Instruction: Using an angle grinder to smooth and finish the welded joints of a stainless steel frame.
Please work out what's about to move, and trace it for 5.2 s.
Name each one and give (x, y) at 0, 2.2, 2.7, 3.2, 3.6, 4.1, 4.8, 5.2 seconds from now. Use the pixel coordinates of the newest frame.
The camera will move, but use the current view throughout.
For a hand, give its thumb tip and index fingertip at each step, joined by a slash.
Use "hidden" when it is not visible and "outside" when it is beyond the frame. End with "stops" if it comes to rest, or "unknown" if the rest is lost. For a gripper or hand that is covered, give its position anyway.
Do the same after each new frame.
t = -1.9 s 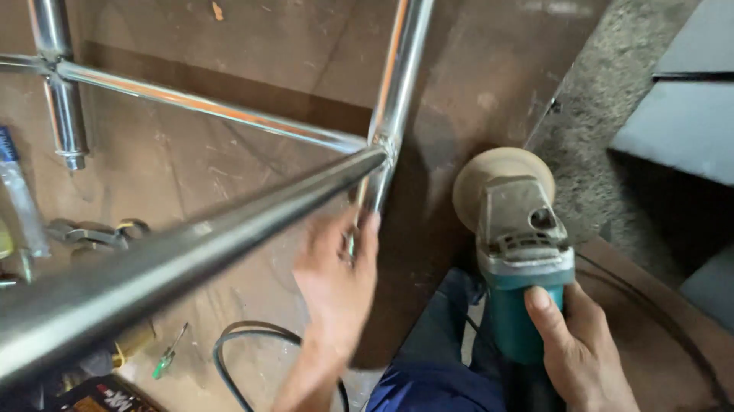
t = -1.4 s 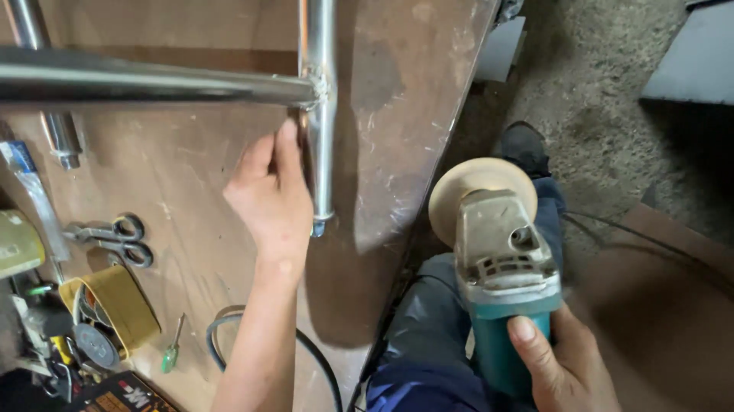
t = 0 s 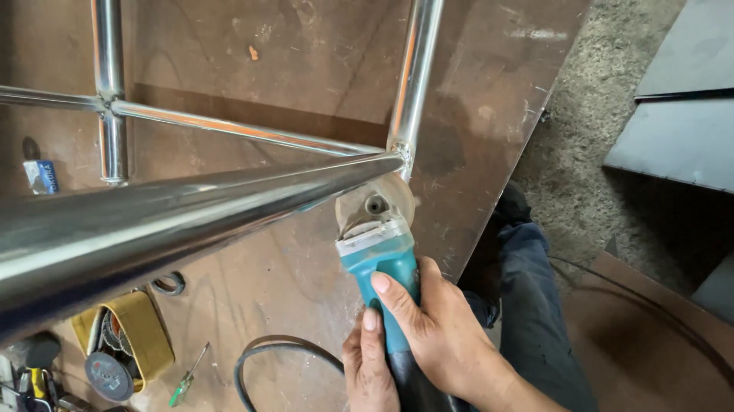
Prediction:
teal angle grinder: (382, 265) hidden hidden hidden hidden (249, 379) (249, 379) (261, 392)
stainless steel tube frame: (287, 189) hidden outside hidden hidden (136, 208) (187, 373) (187, 373)

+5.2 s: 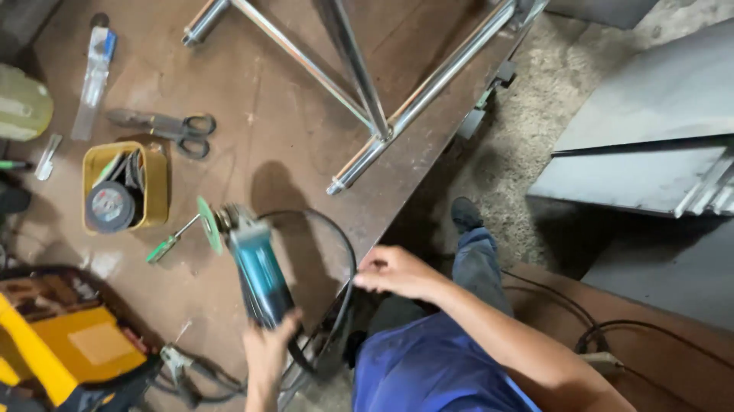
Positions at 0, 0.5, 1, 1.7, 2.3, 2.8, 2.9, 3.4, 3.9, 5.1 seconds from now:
teal angle grinder: (255, 265) (461, 192) (453, 145) (420, 136) (424, 140) (431, 145) (436, 148) (441, 150) (439, 146) (422, 117)
left hand: (297, 312)/(284, 309) (459, 278)/(426, 235) (445, 173)/(443, 158) (410, 146)/(423, 139) (416, 149)/(430, 144) (431, 158)/(438, 150) (436, 161)/(442, 153) (442, 167)/(445, 155) (441, 163)/(446, 159) (402, 122)/(426, 112)
right hand: (360, 279)/(359, 273) (450, 226)/(431, 193) (447, 136)/(449, 139) (397, 130)/(428, 133) (403, 131)/(432, 138) (419, 136)/(438, 144) (423, 137)/(440, 144) (432, 141)/(445, 146) (431, 139)/(449, 142) (384, 111)/(424, 114)

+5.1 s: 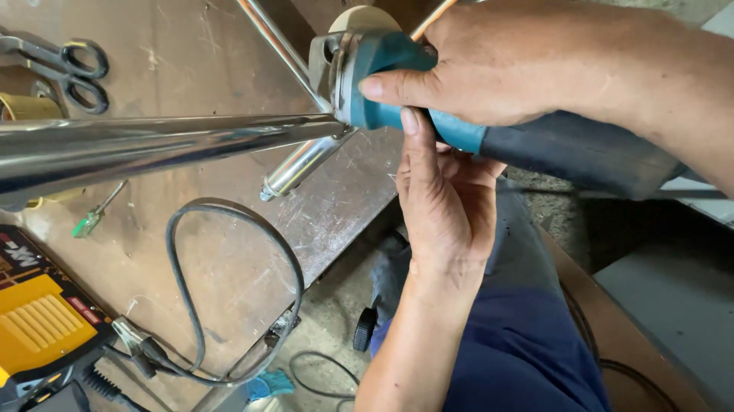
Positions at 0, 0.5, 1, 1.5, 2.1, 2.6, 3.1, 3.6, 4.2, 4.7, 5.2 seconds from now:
teal angle grinder: (442, 103) (439, 111) (437, 107) (444, 122) (459, 152) (465, 174) (468, 179) (465, 182) (498, 234) (508, 220) (491, 215)
stainless steel tube frame: (270, 132) (270, 132) (270, 132) (270, 132) (270, 132) (270, 132) (270, 132) (270, 132) (318, 72) (399, 51) (399, 51)
left hand: (401, 120)/(449, 96) (405, 128)/(444, 99) (407, 129)/(448, 112) (429, 145)/(454, 131) (455, 180)/(467, 150) (468, 210)/(472, 170) (471, 211)/(474, 175) (470, 215)/(471, 177) outside (458, 193)/(422, 154) (496, 254)/(481, 211)
right hand: (371, 91)/(446, 89) (381, 101)/(458, 103) (382, 100)/(463, 116) (418, 115)/(477, 119) (445, 145)/(483, 142) (468, 178)/(468, 160) (467, 180)/(471, 157) (466, 182)/(468, 164) (508, 238)/(495, 216) (535, 220)/(494, 211) (520, 211)/(480, 201)

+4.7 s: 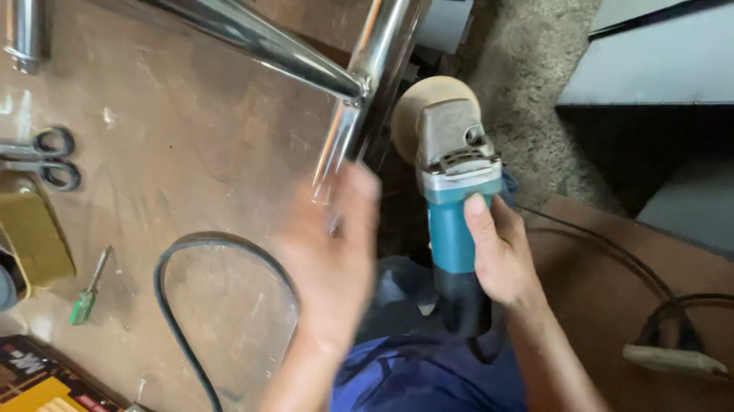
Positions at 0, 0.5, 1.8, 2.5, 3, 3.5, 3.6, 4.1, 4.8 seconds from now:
teal angle grinder: (461, 206) (442, 204) (449, 214) (433, 222) (432, 222) (424, 228) (422, 230) (380, 245) (432, 248)
left hand: (368, 180)/(340, 158) (450, 237)/(434, 203) (455, 242)/(448, 219) (440, 253)/(430, 227) (439, 255)/(429, 229) (432, 259)/(424, 235) (429, 262)/(418, 238) (387, 280)/(385, 257) (430, 279)/(421, 256)
right hand: (479, 197)/(451, 202) (462, 192)/(435, 196) (468, 207)/(451, 206) (452, 215)/(431, 220) (451, 220)/(431, 217) (444, 222)/(424, 227) (440, 222)/(421, 229) (387, 236)/(383, 236) (440, 244)/(428, 232)

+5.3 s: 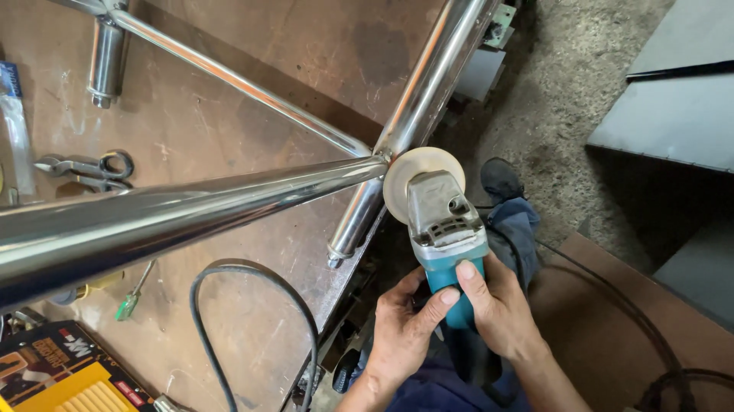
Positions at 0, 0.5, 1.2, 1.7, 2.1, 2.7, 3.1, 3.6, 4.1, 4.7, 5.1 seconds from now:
teal angle grinder: (453, 265) (454, 265) (464, 265) (462, 252) (464, 255) (463, 251) (522, 250) (486, 210) (462, 203) stops
left hand: (453, 295)/(450, 270) (453, 294)/(451, 270) (467, 288)/(457, 255) (468, 280)/(459, 248) (467, 281)/(459, 252) (470, 274)/(464, 245) (509, 305)/(492, 255) (497, 260)/(492, 220) (470, 244)/(469, 206) (468, 252)/(455, 216) (475, 257)/(451, 214)
right hand: (463, 264)/(452, 243) (461, 264)/(455, 238) (475, 263)/(461, 241) (472, 257)/(457, 232) (469, 259)/(458, 232) (471, 253)/(465, 224) (537, 253)/(515, 240) (498, 210)/(486, 193) (466, 200)/(468, 186) (459, 208)/(464, 195) (469, 197)/(460, 192)

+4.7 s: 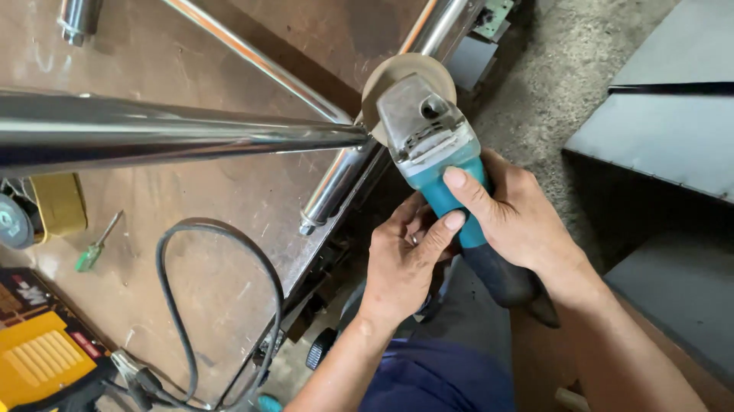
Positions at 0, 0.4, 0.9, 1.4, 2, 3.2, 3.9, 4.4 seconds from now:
teal angle grinder: (447, 177) (451, 174) (487, 178) (489, 172) (485, 178) (482, 250) (438, 245) (439, 244)
left hand: (454, 220)/(445, 186) (461, 224)/(442, 182) (517, 237)/(435, 182) (512, 239)/(431, 184) (510, 242)/(435, 186) (416, 258)/(410, 242) (427, 274)/(420, 239) (428, 273)/(424, 238)
right hand: (451, 175)/(456, 167) (463, 164)/(452, 163) (518, 117)/(455, 165) (522, 120)/(472, 124) (517, 115)/(456, 147) (524, 217)/(465, 235) (450, 236)/(436, 233) (451, 238)/(439, 231)

